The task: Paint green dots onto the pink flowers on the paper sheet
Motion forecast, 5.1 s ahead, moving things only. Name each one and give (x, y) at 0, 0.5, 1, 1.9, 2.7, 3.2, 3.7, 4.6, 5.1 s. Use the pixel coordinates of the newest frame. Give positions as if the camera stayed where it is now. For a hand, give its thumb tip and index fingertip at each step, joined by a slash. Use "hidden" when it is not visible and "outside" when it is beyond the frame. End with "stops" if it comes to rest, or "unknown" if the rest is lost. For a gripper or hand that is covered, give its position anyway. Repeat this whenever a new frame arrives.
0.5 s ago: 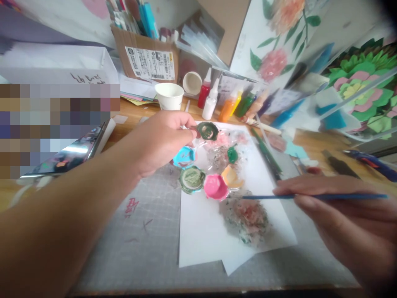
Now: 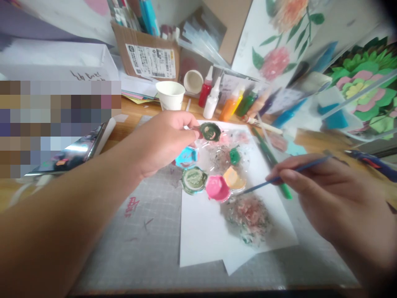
thin blue paintbrush: (282, 176) (275, 178) (319, 184) (306, 181) (317, 184) (308, 191) (330, 195) (336, 202) (334, 213)
left hand: (197, 137)/(198, 140) (198, 137)/(199, 139) (199, 137)/(197, 139) (196, 136)/(190, 140) (198, 138)/(192, 141) stops
right hand: (281, 171)/(277, 171) (276, 170)/(274, 169) (317, 175)/(317, 174) (317, 169)/(318, 174) (325, 173)/(325, 178) (318, 184)/(317, 184) (334, 183)/(341, 186) (344, 193)/(345, 197) (339, 198)/(338, 203)

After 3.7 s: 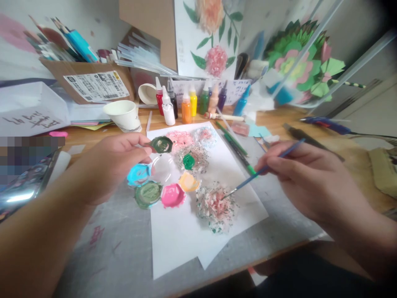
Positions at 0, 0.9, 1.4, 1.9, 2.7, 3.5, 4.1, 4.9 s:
flower-shaped paint palette: (163, 171) hidden hidden (163, 172) (174, 187) (175, 189) (176, 190) (177, 193)
thin blue paintbrush: (263, 169) (266, 174) (266, 184) (274, 184) (301, 167) (296, 179) stops
right hand: (264, 158)/(268, 159) (268, 164)/(271, 168) (266, 170)/(268, 174) (283, 172)/(281, 176) (326, 168)/(314, 164) (291, 180)/(282, 183) (293, 182)/(286, 182) (298, 180)/(291, 183)

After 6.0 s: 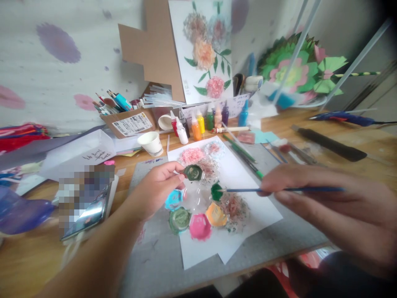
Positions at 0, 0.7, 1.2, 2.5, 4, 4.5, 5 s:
flower-shaped paint palette: (197, 199) (197, 199) (197, 199) (188, 190) stops
thin blue paintbrush: (279, 190) (282, 190) (279, 195) (274, 185) (272, 171) (263, 183) (271, 181)
left hand: (187, 174)/(185, 178) (186, 175)/(184, 179) (186, 174)/(185, 179) (180, 171)/(177, 172) stops
right hand: (276, 195)/(269, 194) (275, 197)/(273, 193) (278, 199)/(268, 199) (271, 175)/(278, 186) (269, 161)/(271, 172) (263, 174)/(266, 181) (265, 175)/(268, 184)

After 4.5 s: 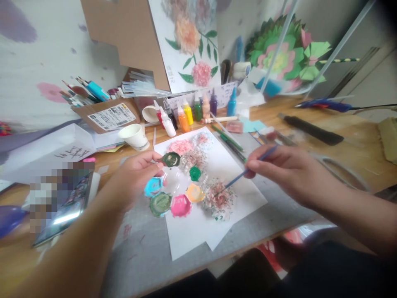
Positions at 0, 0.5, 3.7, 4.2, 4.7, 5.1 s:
flower-shaped paint palette: (174, 182) (175, 183) (165, 170) (171, 173) (131, 234) (123, 214)
thin blue paintbrush: (247, 171) (255, 167) (257, 160) (309, 112) (358, 117) (290, 146)
left hand: (165, 164)/(163, 166) (165, 165)/(164, 166) (156, 158)/(152, 156) (161, 158)/(158, 155) (112, 225)/(112, 209) (106, 226)/(97, 210)
right hand: (247, 161)/(251, 169) (248, 162)/(252, 171) (257, 152)/(259, 160) (296, 119)/(290, 119) (359, 131)/(331, 124) (303, 163)/(281, 154)

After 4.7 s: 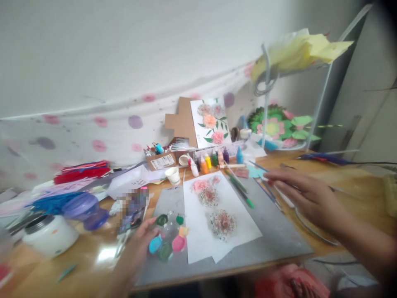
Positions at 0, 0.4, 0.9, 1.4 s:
flower-shaped paint palette: (168, 235) (164, 223) (169, 215) (166, 209)
thin blue paintbrush: (273, 175) (248, 186) (251, 176) (248, 185)
left hand: (162, 223)/(159, 217) (156, 226)/(151, 217) (159, 218)/(153, 209) (160, 219)/(154, 208)
right hand: (275, 182)/(264, 177) (252, 194)/(247, 190) (256, 180)/(252, 177) (254, 190)/(247, 187)

